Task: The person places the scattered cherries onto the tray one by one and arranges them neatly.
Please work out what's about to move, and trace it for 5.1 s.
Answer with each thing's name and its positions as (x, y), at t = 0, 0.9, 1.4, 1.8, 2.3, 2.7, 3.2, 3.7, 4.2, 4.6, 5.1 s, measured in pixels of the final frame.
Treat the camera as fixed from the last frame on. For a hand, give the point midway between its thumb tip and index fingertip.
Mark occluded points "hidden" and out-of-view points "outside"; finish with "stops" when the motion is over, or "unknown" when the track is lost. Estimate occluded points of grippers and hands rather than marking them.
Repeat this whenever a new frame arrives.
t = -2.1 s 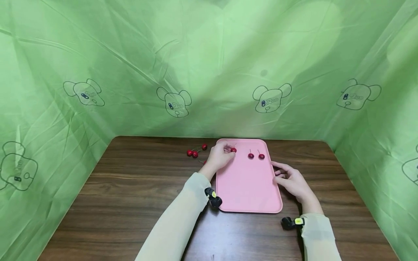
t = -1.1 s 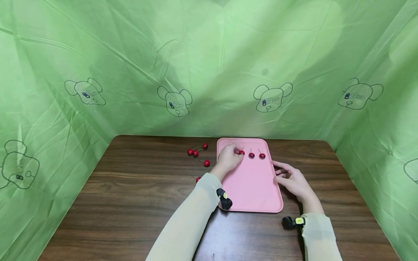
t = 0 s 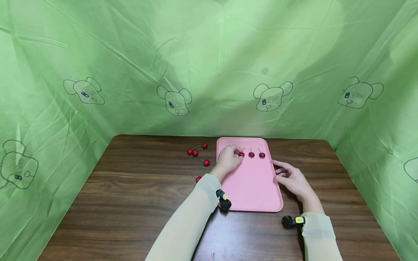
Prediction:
left hand: (242, 155) (239, 149) (223, 146) (210, 154) (196, 167) (194, 173) (196, 179) (198, 182) (198, 183) (197, 182) (196, 180)

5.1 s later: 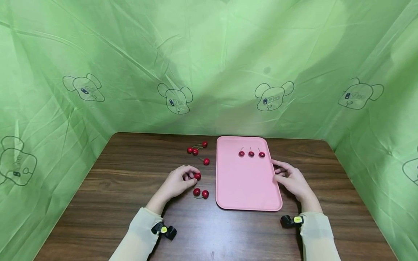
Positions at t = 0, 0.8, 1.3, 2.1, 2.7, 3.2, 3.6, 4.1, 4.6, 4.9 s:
red cherry with stem: (197, 176) (198, 177) (198, 177) (197, 175) (196, 172) (196, 171) (195, 169) (196, 170) stops
left hand: (196, 178) (197, 180) (197, 179) (197, 178) (196, 174) (197, 173) (195, 172) (195, 172) (195, 171) (197, 169)

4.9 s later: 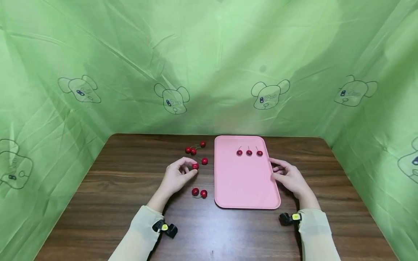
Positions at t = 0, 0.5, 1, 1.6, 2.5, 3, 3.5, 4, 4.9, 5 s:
red cherry with stem: (195, 167) (203, 153) (217, 145) (224, 146) (227, 150) stops
left hand: (195, 169) (203, 155) (217, 146) (224, 146) (227, 151) (226, 152) (226, 151) (220, 143) (198, 173) (196, 177)

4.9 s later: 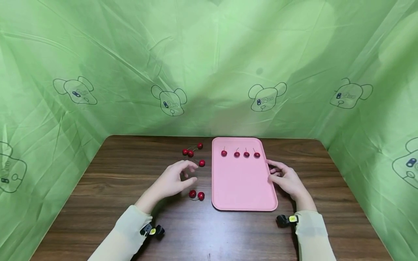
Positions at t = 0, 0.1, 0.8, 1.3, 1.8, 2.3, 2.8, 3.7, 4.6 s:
red cherry with stem: (193, 194) (193, 194) (193, 194) (192, 193) (193, 193) (190, 189) (189, 187) (187, 186) (187, 183)
left hand: (195, 175) (193, 179) (191, 192) (192, 194) (192, 195) (189, 192) (188, 190) (187, 188) (186, 187)

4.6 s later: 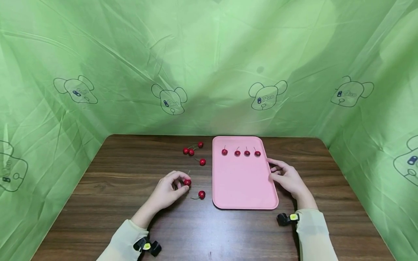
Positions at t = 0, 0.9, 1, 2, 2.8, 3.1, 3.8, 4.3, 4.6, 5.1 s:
red cherry with stem: (187, 182) (199, 175) (202, 173) (238, 155) (256, 163) (259, 165) (261, 169) stops
left hand: (187, 185) (200, 178) (202, 176) (239, 156) (258, 164) (261, 167) (263, 170) (263, 170) (264, 171) (258, 165)

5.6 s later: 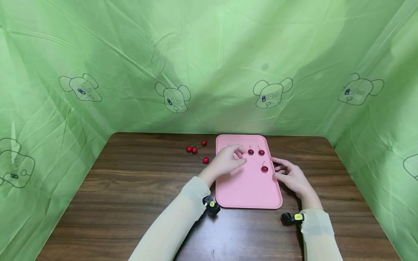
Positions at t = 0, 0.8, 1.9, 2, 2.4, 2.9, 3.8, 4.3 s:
left hand: (246, 156) (213, 166) (206, 197) (206, 196) (205, 191) (207, 190) (206, 192) (205, 192)

